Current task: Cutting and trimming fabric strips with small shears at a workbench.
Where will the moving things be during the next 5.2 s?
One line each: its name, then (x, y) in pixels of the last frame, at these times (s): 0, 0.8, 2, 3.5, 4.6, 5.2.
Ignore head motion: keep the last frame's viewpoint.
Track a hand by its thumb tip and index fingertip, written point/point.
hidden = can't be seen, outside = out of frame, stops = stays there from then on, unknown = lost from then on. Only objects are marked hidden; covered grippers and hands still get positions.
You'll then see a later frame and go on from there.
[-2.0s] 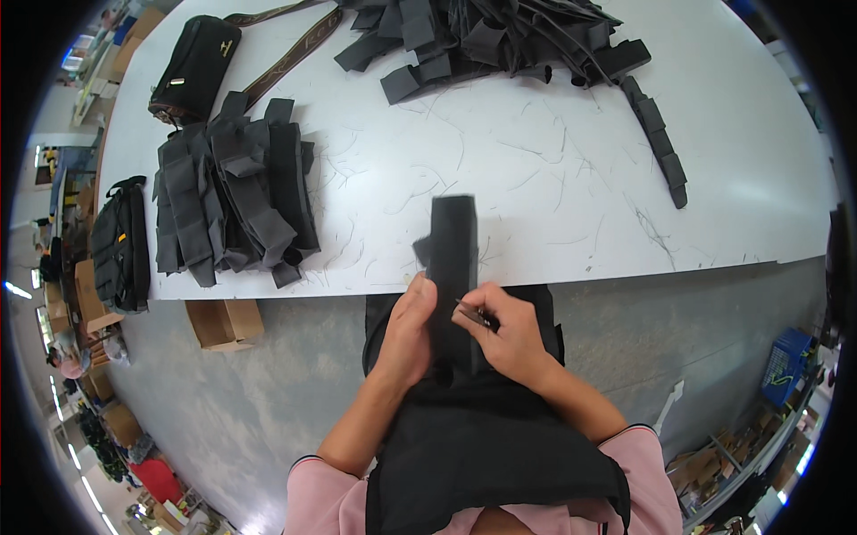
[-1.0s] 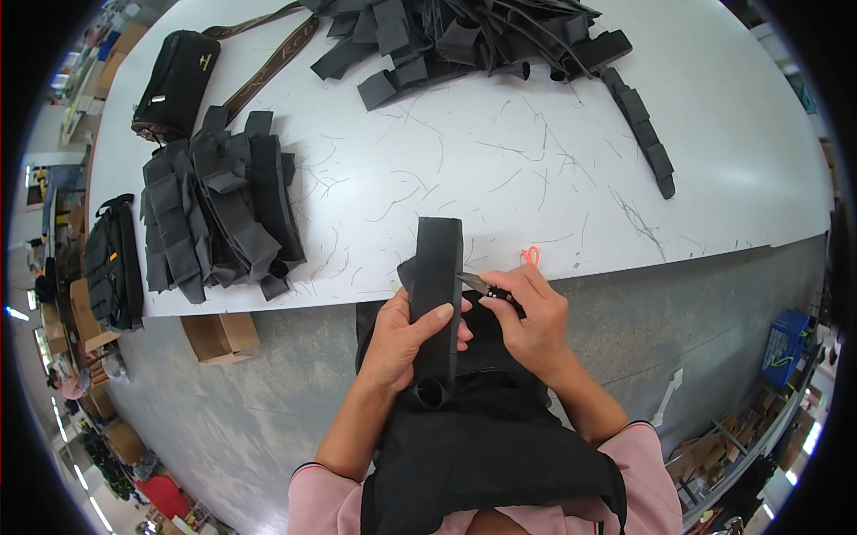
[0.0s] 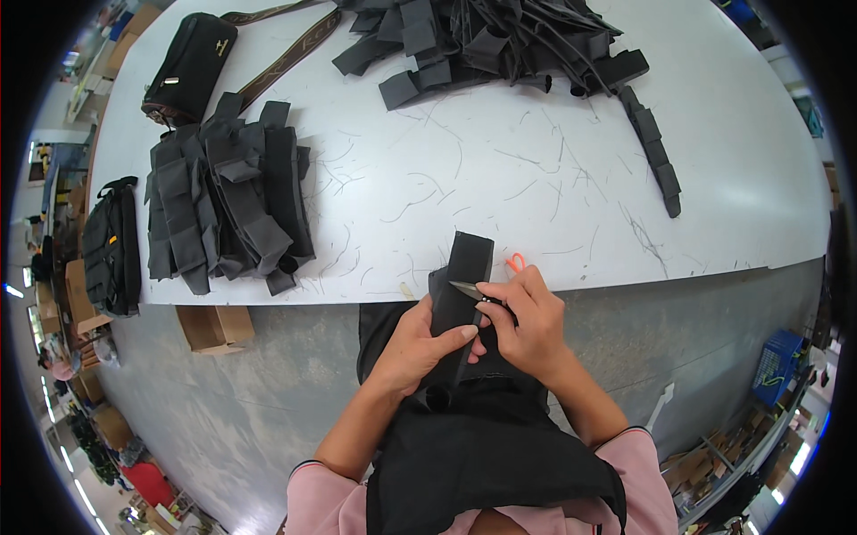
dark gray fabric strip: (455, 314) (462, 328) (465, 345) (493, 312) (454, 306) (467, 315)
small thread snips with orange loop: (485, 300) (531, 274) (546, 286) (533, 283) (520, 293) (509, 302)
left hand: (475, 329)/(471, 295) (457, 286)/(483, 260) (471, 308)/(497, 288) (496, 324)/(496, 274) (461, 296)/(465, 285) (466, 303)/(480, 289)
right hand: (488, 300)/(489, 284) (529, 283)/(531, 260) (543, 294)/(541, 273) (524, 294)/(531, 280) (513, 291)/(520, 273) (504, 302)/(509, 284)

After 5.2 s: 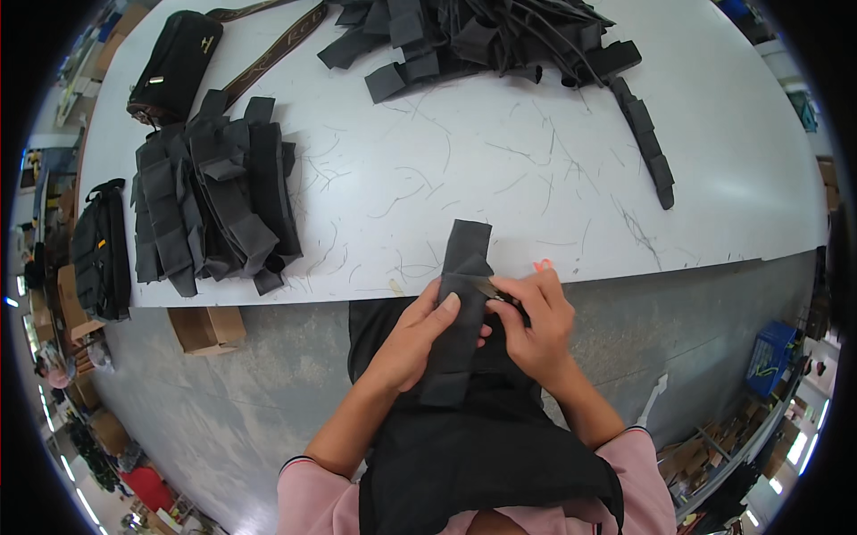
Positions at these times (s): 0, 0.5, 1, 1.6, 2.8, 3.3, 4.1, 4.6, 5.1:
dark gray fabric strip: (458, 310) (459, 314) (461, 319) (456, 308) (450, 301) (457, 302) (456, 303) (457, 302) (449, 280)
small thread snips with orange loop: (501, 297) (488, 304) (484, 303) (478, 340) (508, 290) (483, 295) (481, 292) (487, 286) (480, 305)
left hand: (457, 299)/(471, 284) (450, 306)/(474, 288) (451, 308)/(475, 293) (455, 309)/(450, 291) (456, 309)/(455, 288) (463, 319)/(461, 294) (464, 324)/(460, 296) (464, 320)/(461, 296) (445, 284)/(454, 274)
right hand: (496, 297)/(501, 278) (487, 306)/(488, 288) (485, 307)/(484, 290) (464, 338)/(466, 326) (502, 293)/(508, 278) (494, 300)/(484, 276) (496, 293)/(483, 275) (489, 288)/(487, 270) (466, 311)/(468, 291)

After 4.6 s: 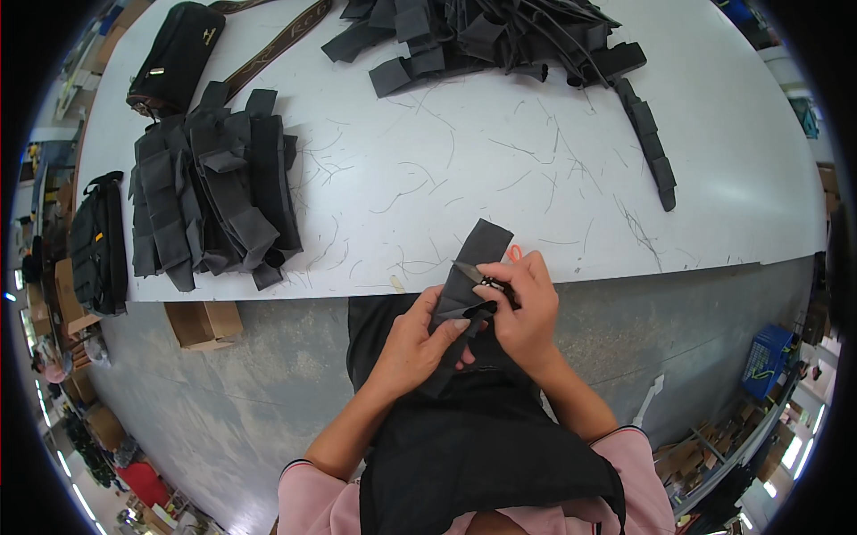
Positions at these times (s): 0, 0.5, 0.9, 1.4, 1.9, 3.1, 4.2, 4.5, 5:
dark gray fabric strip: (459, 300) (453, 277) (445, 277) (457, 291) (452, 314) (457, 307) (436, 298) (423, 289) (428, 285)
small thread snips with orange loop: (490, 284) (483, 302) (493, 299) (480, 313) (465, 323) (488, 323) (473, 331) (492, 320) (472, 321)
left hand: (466, 318)/(463, 294) (449, 281)/(457, 271) (443, 288)/(445, 259) (449, 311)/(449, 267) (454, 338)/(460, 292) (457, 334)/(459, 290) (446, 322)/(423, 265) (436, 318)/(417, 264) (438, 307)/(413, 259)
right hand: (493, 286)/(491, 268) (469, 309)/(471, 289) (477, 307)/(485, 287) (482, 322)/(485, 304) (477, 333)/(473, 313) (492, 332)/(487, 313) (475, 335)/(478, 316) (488, 326)/(499, 305) (471, 326)/(476, 307)

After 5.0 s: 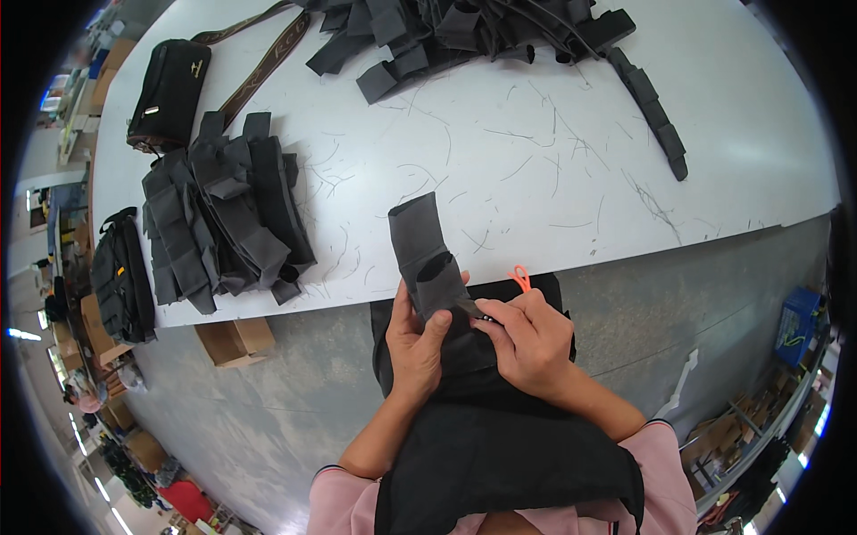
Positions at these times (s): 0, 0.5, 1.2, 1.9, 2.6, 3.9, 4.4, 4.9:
dark gray fabric strip: (438, 285) (431, 271) (423, 248) (432, 249) (418, 243) (411, 245) (411, 258) (427, 257)
small thread snips with orange loop: (485, 317) (484, 292) (481, 337) (466, 341) (480, 347) (479, 318) (493, 361) (489, 323)
left hand: (449, 306)/(421, 260) (432, 282)/(426, 249) (409, 239)/(427, 227) (413, 239)/(435, 225) (396, 234)/(420, 224) (396, 244)/(410, 222) (394, 238)/(409, 220) (410, 245)/(417, 222)
right hand: (485, 321)/(486, 302) (487, 302)/(493, 281) (489, 340)/(484, 325) (474, 345)/(467, 330) (489, 346)/(482, 332) (472, 322)/(468, 291) (485, 363)/(477, 341) (491, 330)/(488, 309)

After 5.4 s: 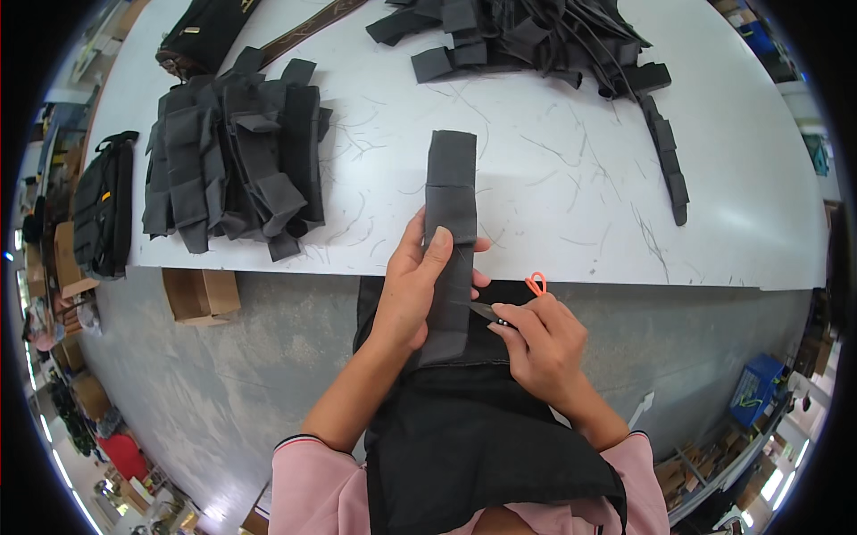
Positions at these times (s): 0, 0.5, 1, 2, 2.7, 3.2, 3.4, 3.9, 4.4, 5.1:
dark gray fabric strip: (454, 243) (456, 245) (460, 261) (464, 298) (464, 299) (464, 308) (464, 294) (478, 239) (455, 240) (472, 248)
small thread snips with orange loop: (497, 317) (472, 318) (506, 288) (524, 289) (518, 308) (497, 301) (508, 294) (527, 305) (541, 274) (516, 285)
left hand: (448, 224)/(451, 206) (443, 226)/(457, 213) (454, 263)/(452, 232) (478, 316)/(470, 283) (477, 323)/(472, 287) (482, 354)/(477, 295) (479, 307)/(475, 274) (441, 214)/(448, 211) (467, 268)/(466, 261) (476, 271)/(477, 262)
right hand: (501, 328)/(504, 307) (479, 328)/(480, 310) (498, 301)/(501, 277) (511, 292)/(520, 274) (516, 310)/(523, 292) (502, 309)/(503, 289) (506, 299)/(512, 279) (504, 299)/(503, 281) (520, 277)/(532, 260) (509, 288)/(520, 267)

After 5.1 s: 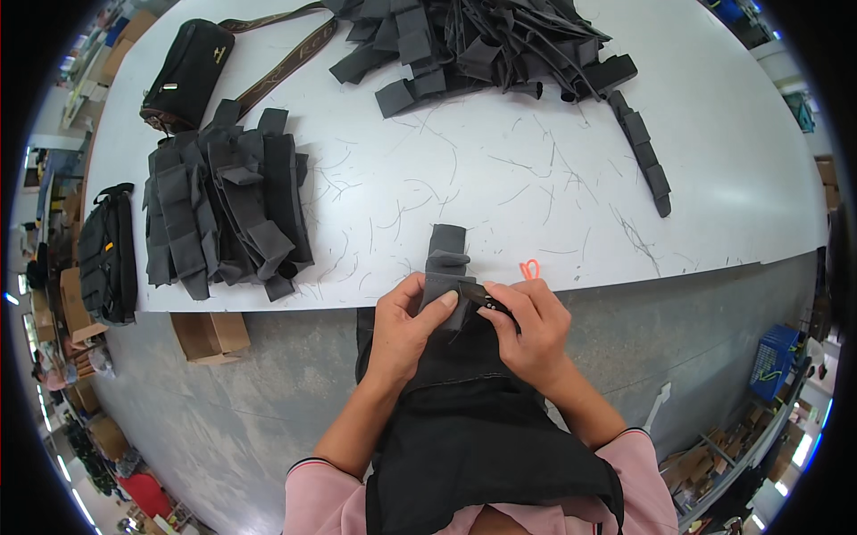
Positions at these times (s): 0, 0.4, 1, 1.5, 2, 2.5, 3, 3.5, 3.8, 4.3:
dark gray fabric strip: (446, 274) (437, 269) (431, 264) (431, 264) (441, 273) (447, 286) (438, 285) (443, 291) stops
small thread snips with orange loop: (491, 304) (486, 308) (472, 307) (482, 310) (497, 292) (474, 251) (496, 314) (495, 317) (477, 309) (503, 311)
left hand: (452, 295)/(452, 287) (457, 300)/(452, 299) (459, 300)/(444, 298) (461, 305)/(446, 298) (458, 298)/(444, 299) (441, 274)/(455, 279) (429, 261)/(443, 274) (433, 268)/(448, 279) (444, 272)/(441, 296) (442, 272)/(454, 282)
right hand: (486, 307)/(492, 287) (489, 313)/(494, 287) (477, 312)/(479, 285) (481, 318)/(479, 295) (490, 311)/(495, 284) (454, 266)/(457, 272) (489, 320)/(495, 301) (491, 322)/(495, 302) (464, 322)/(471, 302) (490, 324)/(500, 312)

